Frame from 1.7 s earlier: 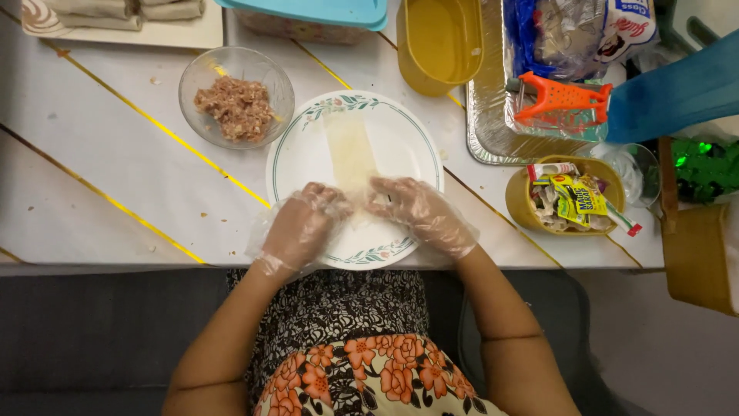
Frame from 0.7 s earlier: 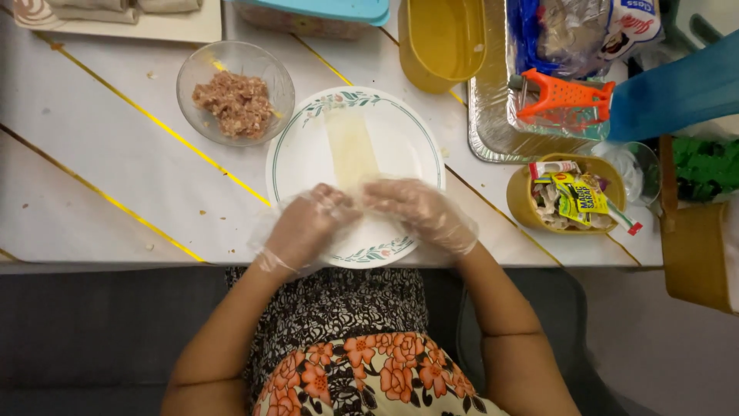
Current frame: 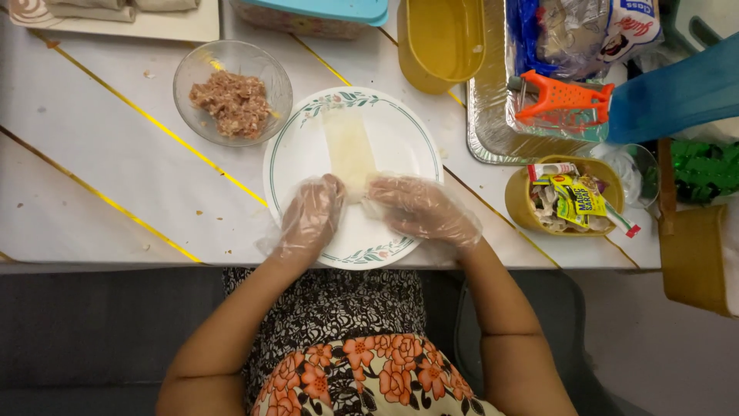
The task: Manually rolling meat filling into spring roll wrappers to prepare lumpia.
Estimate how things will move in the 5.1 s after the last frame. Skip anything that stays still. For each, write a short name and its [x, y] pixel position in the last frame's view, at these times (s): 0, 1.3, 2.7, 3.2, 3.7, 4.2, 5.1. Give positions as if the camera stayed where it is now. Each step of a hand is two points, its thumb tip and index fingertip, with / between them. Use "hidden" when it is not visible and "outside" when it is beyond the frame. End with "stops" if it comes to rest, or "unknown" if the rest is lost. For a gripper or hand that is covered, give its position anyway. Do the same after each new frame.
left hand: [343, 199]/[339, 197] [351, 183]/[347, 195] [352, 181]/[344, 179] [346, 195]/[340, 195] [346, 179]/[334, 185] [343, 185]/[339, 188] [353, 190]/[347, 185]
right hand: [385, 218]/[368, 197] [373, 195]/[379, 185] [368, 197]/[362, 193] [368, 196]/[355, 188] [380, 193]/[376, 175] [376, 189]/[369, 185] [380, 183]/[379, 171]

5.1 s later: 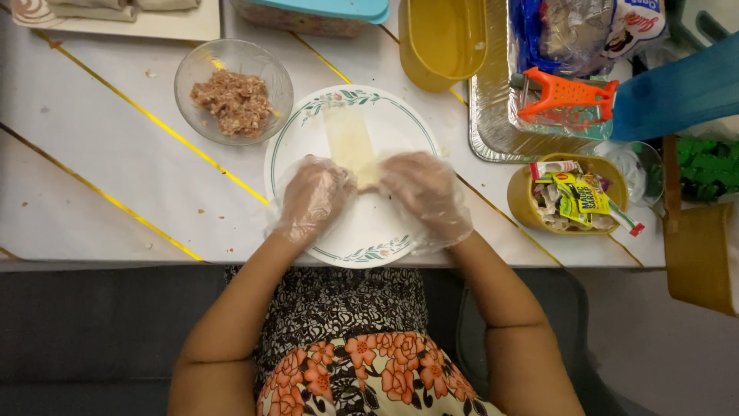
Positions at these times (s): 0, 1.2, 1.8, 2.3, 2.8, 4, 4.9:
spring roll wrapper with meat filling: [352, 149] [349, 142] [354, 144] [350, 137] [348, 137] [346, 133] [345, 129]
left hand: [352, 190]/[346, 185] [344, 172]/[333, 184] [345, 170]/[342, 183] [350, 167]/[341, 177] [337, 165]/[333, 177] [333, 152]/[323, 164] [336, 142]/[327, 157]
right hand: [379, 183]/[377, 171] [364, 181]/[359, 176] [396, 160]/[392, 156] [368, 170]/[368, 167] [362, 175]/[361, 170] [364, 163]/[361, 159] [358, 150]/[361, 147]

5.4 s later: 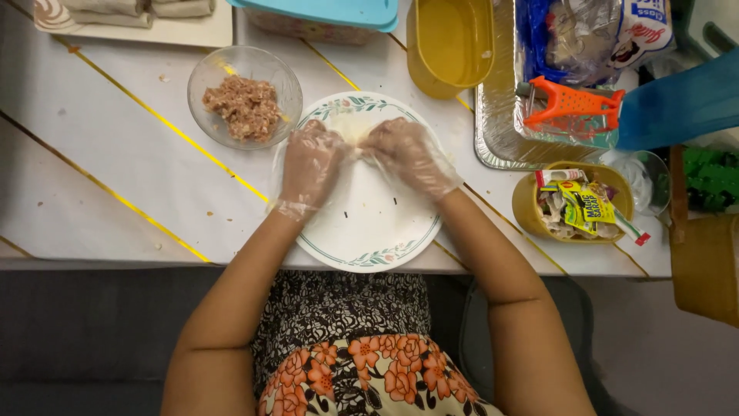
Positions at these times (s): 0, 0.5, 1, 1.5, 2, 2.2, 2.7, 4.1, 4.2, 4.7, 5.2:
spring roll wrapper with meat filling: [352, 132] [352, 127] [356, 122] [352, 122] [355, 127] [350, 128] [355, 123] [403, 153] [403, 160] [409, 146] [409, 143]
left hand: [343, 149]/[336, 158] [341, 138]/[339, 140] [339, 122]/[338, 131] [336, 122]/[334, 128] [341, 134]/[331, 127] [342, 132]/[329, 120] [342, 129]/[340, 135] [390, 151]/[379, 127] [391, 161]/[379, 131] [408, 169]/[399, 147] [405, 162]/[398, 147]
right hand: [357, 155]/[360, 145] [385, 133]/[394, 132] [357, 140]/[357, 135] [356, 134]/[354, 132] [358, 133]/[363, 115] [361, 129]/[357, 124] [367, 133]/[373, 122] [411, 166]/[425, 145] [409, 172]/[420, 156] [409, 160]/[429, 143] [410, 156]/[417, 141]

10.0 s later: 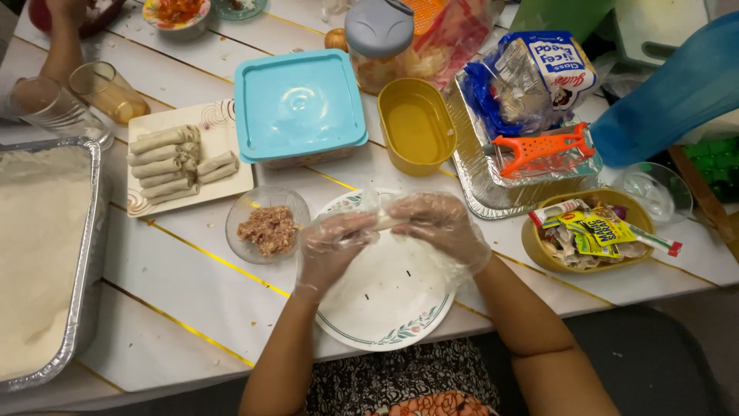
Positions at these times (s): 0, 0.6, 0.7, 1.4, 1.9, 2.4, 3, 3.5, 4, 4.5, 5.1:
left hand: [376, 237]/[371, 219] [387, 244]/[379, 232] [384, 242]/[379, 229] [379, 232]/[375, 220] [377, 228]/[375, 206] [380, 231]/[376, 210] [382, 231]/[381, 216] [391, 238]/[384, 211] [385, 236]/[380, 218] [384, 228]/[388, 210] [383, 233]/[389, 205]

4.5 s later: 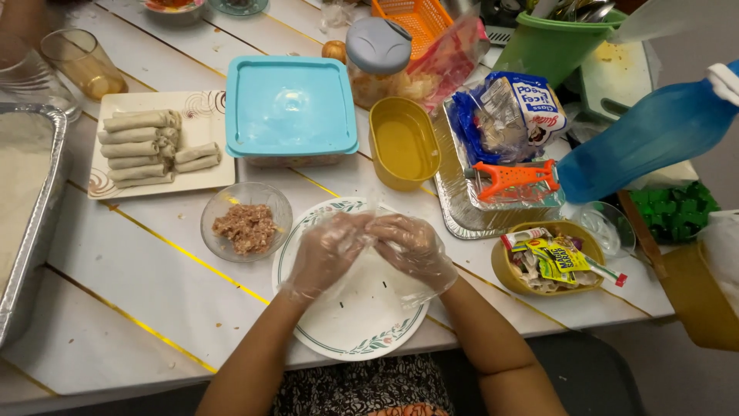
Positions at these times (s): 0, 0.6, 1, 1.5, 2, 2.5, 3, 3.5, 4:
left hand: [366, 238]/[372, 220] [363, 243]/[372, 216] [364, 240]/[374, 219] [367, 246]/[366, 226] [372, 249]/[368, 231] [366, 242]/[363, 226] [369, 247]/[365, 223] [346, 228]/[358, 222] [367, 248]/[361, 234]
right hand: [369, 239]/[365, 232] [370, 239]/[363, 232] [370, 243]/[366, 235] [373, 246]/[382, 227] [376, 249]/[379, 235] [373, 243]/[377, 229] [372, 241]/[377, 229] [381, 232]/[383, 222] [374, 245]/[377, 230]

